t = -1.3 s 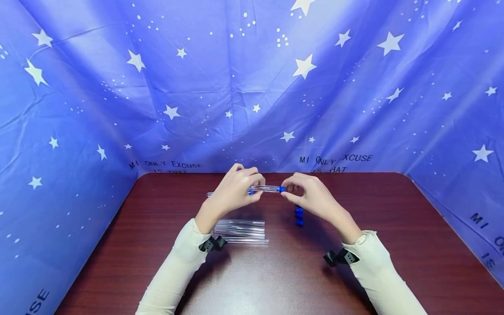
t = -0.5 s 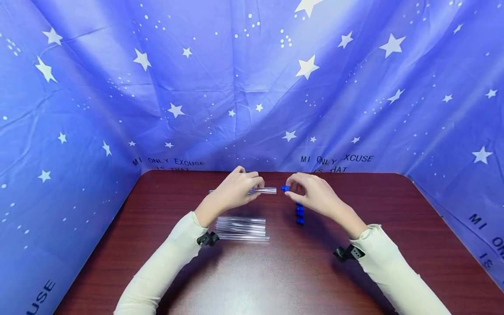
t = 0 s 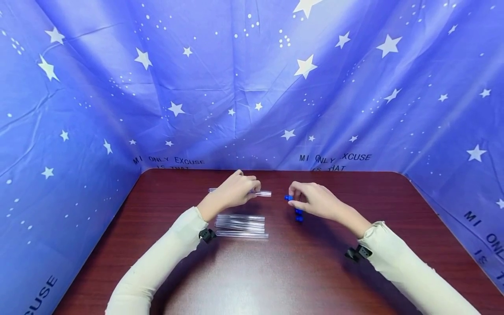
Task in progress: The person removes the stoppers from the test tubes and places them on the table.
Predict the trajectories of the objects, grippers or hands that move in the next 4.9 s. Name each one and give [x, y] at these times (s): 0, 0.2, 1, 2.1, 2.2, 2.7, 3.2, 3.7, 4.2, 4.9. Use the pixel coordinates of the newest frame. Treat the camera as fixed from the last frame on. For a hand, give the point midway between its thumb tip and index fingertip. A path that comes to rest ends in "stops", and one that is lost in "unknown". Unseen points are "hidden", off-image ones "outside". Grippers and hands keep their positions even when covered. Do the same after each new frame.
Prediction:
clear test tube: [247, 192] [245, 196] [242, 204] [241, 209] [241, 210] stops
blue stopper: [289, 199] [291, 205] [298, 220] stops
left hand: [262, 196] [260, 199] [257, 208] [255, 213] [255, 213] [255, 214] [255, 215] [256, 215] [256, 215] [258, 212]
right hand: [298, 201] [300, 209] [308, 225] stops

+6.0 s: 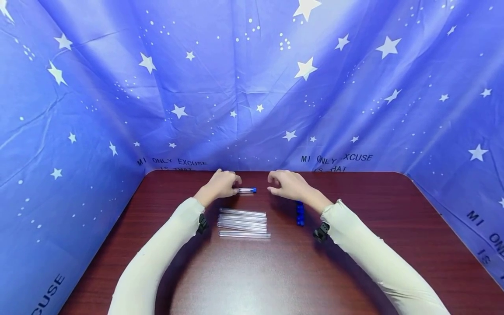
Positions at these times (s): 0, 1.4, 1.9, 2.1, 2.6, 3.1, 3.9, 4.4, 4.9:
clear test tube: [233, 191] [236, 189] [246, 185] [251, 185] [253, 187] [255, 188] stops
blue stopper: [254, 190] [257, 189] [269, 185] [275, 185] [282, 190] [283, 194] stops
left hand: [245, 188] [246, 191] [257, 186] [263, 186] [281, 191] [282, 190] [281, 192] stops
right hand: [276, 187] [270, 190] [275, 187] [281, 187] [287, 194] [292, 200] [296, 203] [295, 202] [292, 199]

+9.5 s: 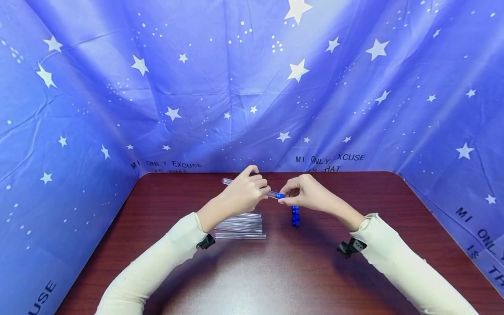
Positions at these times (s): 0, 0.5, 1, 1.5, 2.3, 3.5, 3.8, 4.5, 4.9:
blue stopper: [281, 196] [280, 198] [280, 199] [279, 198] [278, 194] [278, 189] stops
right hand: [287, 202] [289, 203] [288, 204] [287, 204] [285, 197] [287, 192] [287, 190] stops

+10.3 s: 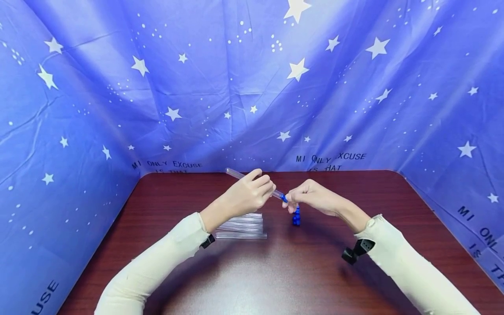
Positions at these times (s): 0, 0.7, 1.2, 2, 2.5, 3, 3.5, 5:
clear test tube: [255, 185] [253, 182] [252, 183] [244, 190] [243, 196] [241, 201] [241, 204] [240, 210]
blue stopper: [285, 199] [281, 194] [282, 191] [294, 215] [297, 225] stops
left hand: [278, 188] [277, 185] [276, 187] [265, 191] [262, 198] [260, 202] [260, 207] [258, 210]
right hand: [294, 204] [290, 197] [291, 194] [303, 218] [306, 227] stops

